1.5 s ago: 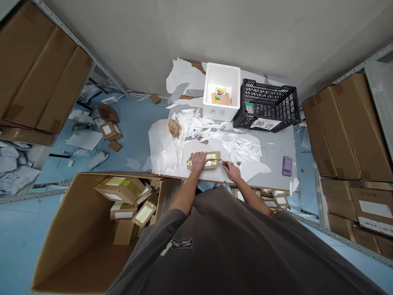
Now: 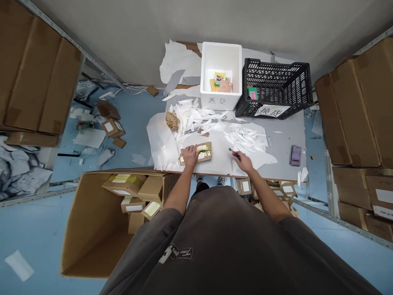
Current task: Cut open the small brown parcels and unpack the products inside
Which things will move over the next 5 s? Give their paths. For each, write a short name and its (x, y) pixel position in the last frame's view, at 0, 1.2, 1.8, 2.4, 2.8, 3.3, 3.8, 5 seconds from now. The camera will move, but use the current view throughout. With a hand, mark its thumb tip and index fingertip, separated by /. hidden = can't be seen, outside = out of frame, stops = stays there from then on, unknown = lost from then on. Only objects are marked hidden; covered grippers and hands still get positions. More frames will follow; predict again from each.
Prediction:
small brown cardboard parcel: (197, 153) (200, 154) (195, 155) (191, 153) (194, 156) (195, 155) (195, 155) (183, 152)
red and black utility knife: (236, 155) (250, 162) stops
green and pink product box: hidden hidden hidden (192, 157) (192, 157) (193, 158) (195, 153) (199, 145)
left hand: (200, 150)/(197, 145) (200, 151)/(195, 146) (185, 155)/(183, 150) (187, 160)/(189, 157) (193, 172)/(190, 165) (195, 171)/(194, 164) (196, 170)/(194, 171) (189, 168)/(186, 168)
right hand: (237, 157)/(237, 154) (254, 156)/(253, 154) (200, 148)/(207, 142) (196, 153)/(203, 141) (205, 153)/(209, 152) (195, 155)/(190, 148) (196, 150)/(198, 145) (199, 147)/(210, 129)

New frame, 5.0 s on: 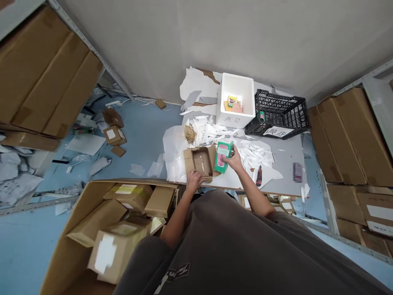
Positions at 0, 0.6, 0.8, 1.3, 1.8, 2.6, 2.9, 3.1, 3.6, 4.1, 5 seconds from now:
green and pink product box: (222, 157) (244, 160) (246, 160) (248, 159) (242, 166) (243, 167) (244, 165) (247, 166) (245, 166) (244, 167) (254, 171)
light blue tumbler: hidden hidden hidden hidden hidden hidden hidden hidden (242, 165) (243, 166) (268, 145)
left hand: (206, 179)/(203, 179) (236, 173)/(234, 160) (233, 166)/(237, 157) (239, 161)/(252, 153) (239, 173)/(242, 164) (241, 168)/(246, 162) (242, 172)/(243, 160) (241, 175)/(244, 161) (242, 173)/(242, 160) (240, 173)/(241, 161) (265, 162)/(257, 142)
right hand: (221, 158)/(230, 143) (243, 160)/(244, 156) (252, 159)/(253, 154) (240, 165)/(240, 153) (237, 172)/(239, 162) (237, 173)/(237, 161) (240, 168)/(241, 160) (244, 166)/(246, 161) (249, 167)/(246, 164) (243, 172)/(243, 166) (279, 152)/(272, 134)

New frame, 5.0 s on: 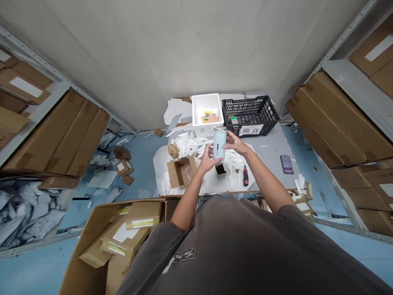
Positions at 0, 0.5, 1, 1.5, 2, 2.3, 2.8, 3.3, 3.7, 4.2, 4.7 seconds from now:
light blue tumbler: (219, 143) (222, 139) (223, 141) (218, 143) (219, 146) (217, 147) (218, 157) (219, 160) (214, 163) (220, 167) (220, 171)
left hand: (223, 159)/(215, 143) (226, 155)/(217, 137) (228, 157)/(216, 139) (224, 159)/(213, 142) (223, 161)/(214, 144) (222, 163)/(213, 144) (220, 151)/(217, 149) (218, 157)/(216, 148) (211, 158)/(208, 152) (223, 171)/(218, 158) (220, 173)/(219, 166)
right hand: (223, 146)/(220, 133) (223, 148)/(224, 133) (220, 149)/(226, 134) (218, 152)/(224, 136) (217, 154)/(221, 138) (217, 157)/(221, 139) (218, 168)/(221, 151) (223, 172)/(225, 167) (226, 168)/(227, 170) stops

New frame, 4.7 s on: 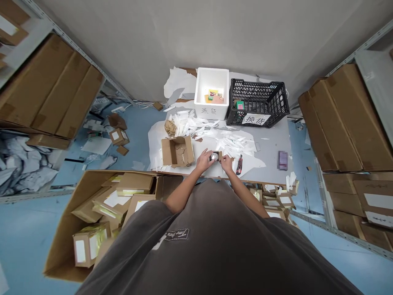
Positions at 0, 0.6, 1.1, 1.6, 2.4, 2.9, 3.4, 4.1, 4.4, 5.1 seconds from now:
small brown cardboard parcel: (177, 152) (177, 152) (177, 152) (177, 152) (177, 152) (177, 152) (177, 152) (178, 149) (181, 155) (210, 151)
green and pink product box: (216, 157) (215, 157) (216, 156) (214, 157) (214, 156) (225, 134) (251, 93) (254, 105) stops
left hand: (214, 159)/(214, 152) (212, 150)/(213, 149) (212, 152)/(214, 147) (214, 162)/(214, 157) (213, 159)/(208, 151) (220, 139)/(216, 133) (251, 91)/(248, 83) (187, 139)/(188, 136) (179, 171)/(178, 166) (205, 168)/(207, 166)
right hand: (220, 155)/(222, 159) (215, 163)/(215, 155) (216, 159)/(218, 155) (215, 161)/(216, 157) (215, 159)/(217, 151) (222, 136)/(226, 132) unknown

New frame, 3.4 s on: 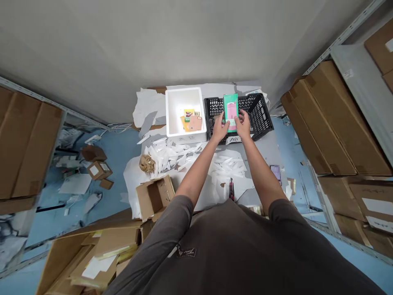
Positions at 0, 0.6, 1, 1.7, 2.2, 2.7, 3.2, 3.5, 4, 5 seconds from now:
small brown cardboard parcel: (156, 197) (159, 195) (165, 196) (195, 194) (312, 226) hidden hidden hidden hidden hidden
green and pink product box: (231, 112) (237, 122) stops
left hand: (229, 119)/(224, 109) (168, 182)/(168, 176) (167, 217)/(165, 211) (192, 217)/(195, 214) (290, 235)/(297, 234) (261, 220)/(267, 209) (175, 258)/(162, 251) outside outside outside

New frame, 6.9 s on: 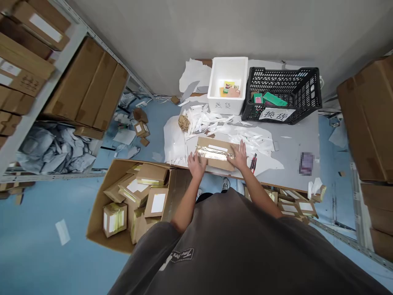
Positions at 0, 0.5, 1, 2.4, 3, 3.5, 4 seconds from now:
larger brown parcel with yellow tape: (217, 153) (217, 150) (219, 146) (215, 151) (214, 145) (216, 143) (217, 148)
left hand: (209, 159)/(199, 151) (214, 161)/(213, 150) (211, 166)/(212, 154) (207, 142)/(199, 129) (208, 164)/(205, 150) (209, 142)/(204, 131) (204, 145)/(197, 132)
right hand: (226, 157)/(230, 145) (226, 160)/(230, 151) (222, 169)/(226, 156) (224, 141)/(231, 130) (220, 165)/(222, 151) (222, 143)/(231, 131) (228, 147)/(235, 135)

